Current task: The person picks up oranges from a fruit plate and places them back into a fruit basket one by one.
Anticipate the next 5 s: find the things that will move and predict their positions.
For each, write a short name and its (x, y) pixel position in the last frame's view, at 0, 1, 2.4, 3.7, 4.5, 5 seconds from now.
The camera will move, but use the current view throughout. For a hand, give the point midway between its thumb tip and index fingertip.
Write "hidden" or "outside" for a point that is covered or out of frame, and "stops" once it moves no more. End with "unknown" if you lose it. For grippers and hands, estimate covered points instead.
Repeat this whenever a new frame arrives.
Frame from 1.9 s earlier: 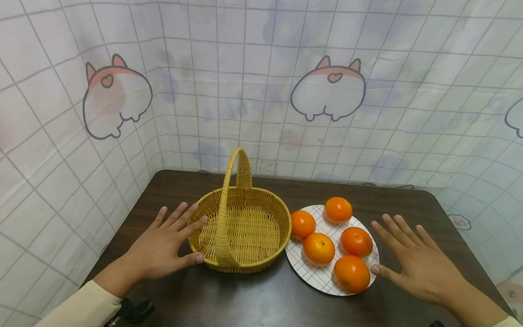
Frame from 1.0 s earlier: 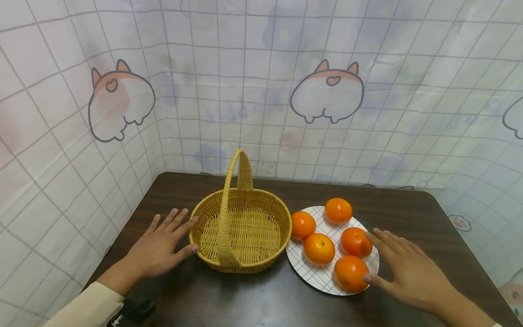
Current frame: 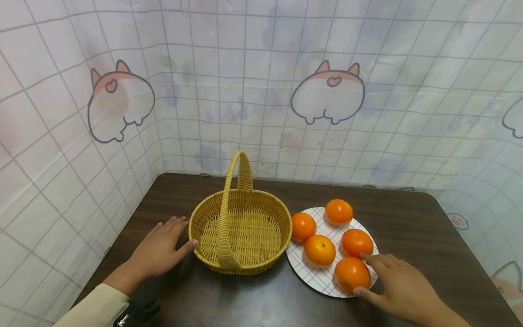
orange: (352, 275) (353, 273) (340, 236) (313, 228) (298, 225) (291, 224)
right hand: (352, 271) (351, 270) (340, 233) (315, 224) (299, 220) (292, 219)

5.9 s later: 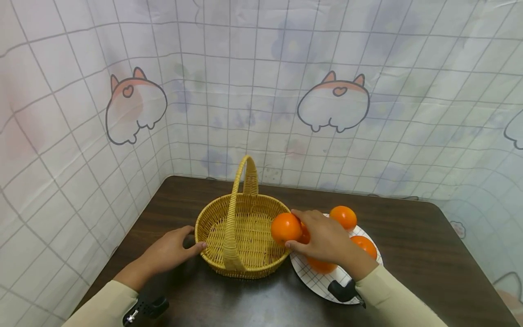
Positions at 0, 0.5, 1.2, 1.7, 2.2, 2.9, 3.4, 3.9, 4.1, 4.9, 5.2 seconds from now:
orange: (286, 228) (242, 216) stops
orange: (364, 247) (364, 247) (364, 247) (364, 247) (364, 247) (348, 249) (349, 250) (351, 251) (351, 251) (348, 242) (346, 241)
right hand: (287, 225) (289, 227) (308, 234) (323, 238) (341, 242) (355, 245) (356, 247) (356, 248) (357, 248) (354, 239) (351, 235)

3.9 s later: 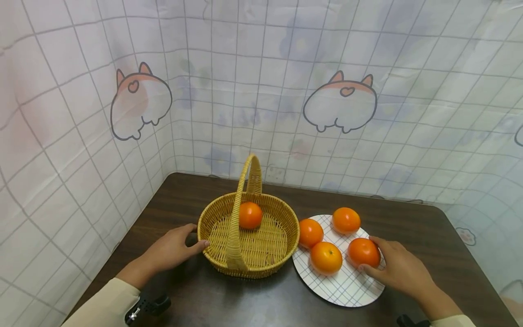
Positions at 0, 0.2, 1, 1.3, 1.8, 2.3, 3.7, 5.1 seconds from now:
orange: (364, 253) (364, 253) (363, 244) (361, 242) (354, 237) (345, 232) (315, 223) (293, 224)
right hand: (360, 250) (360, 250) (358, 240) (355, 237) (348, 230) (342, 226) (313, 218) (291, 219)

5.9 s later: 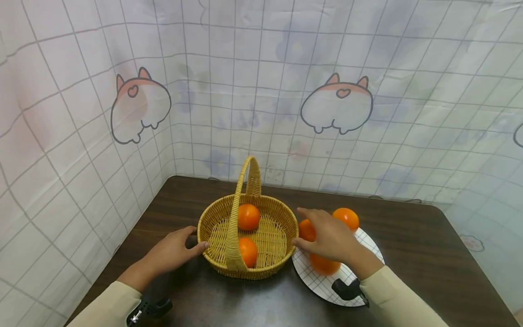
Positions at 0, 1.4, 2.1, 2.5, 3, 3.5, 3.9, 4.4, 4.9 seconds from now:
orange: (324, 261) (324, 261) (325, 258) (325, 259) (325, 250) (320, 240) (310, 232) (299, 225) (288, 228)
right hand: (293, 222) (324, 243) (323, 252) (323, 253) (322, 246) (317, 236) (309, 228) (297, 221) (287, 223)

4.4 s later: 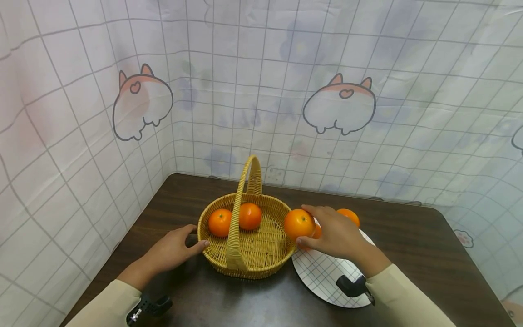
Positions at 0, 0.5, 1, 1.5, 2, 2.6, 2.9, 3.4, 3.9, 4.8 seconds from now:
orange: (299, 225) (288, 228) (276, 241) stops
right hand: (298, 221) (287, 223) (287, 223) (299, 225) (310, 227) (312, 229) (311, 231) (314, 231) (315, 229) (313, 222)

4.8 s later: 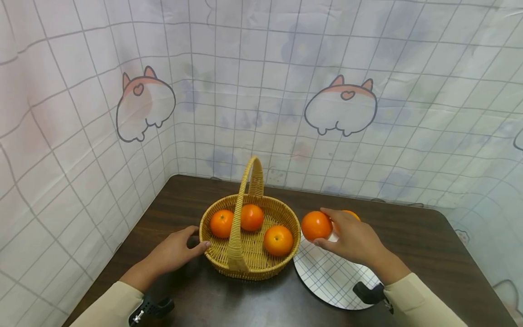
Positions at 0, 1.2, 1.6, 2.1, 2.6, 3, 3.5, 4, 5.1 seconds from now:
orange: (316, 227) (294, 233) (284, 238) (275, 245) (233, 247) stops
right hand: (314, 223) (294, 228) (285, 233) (276, 239) (280, 239) (294, 236) (314, 230) (331, 226) (345, 220)

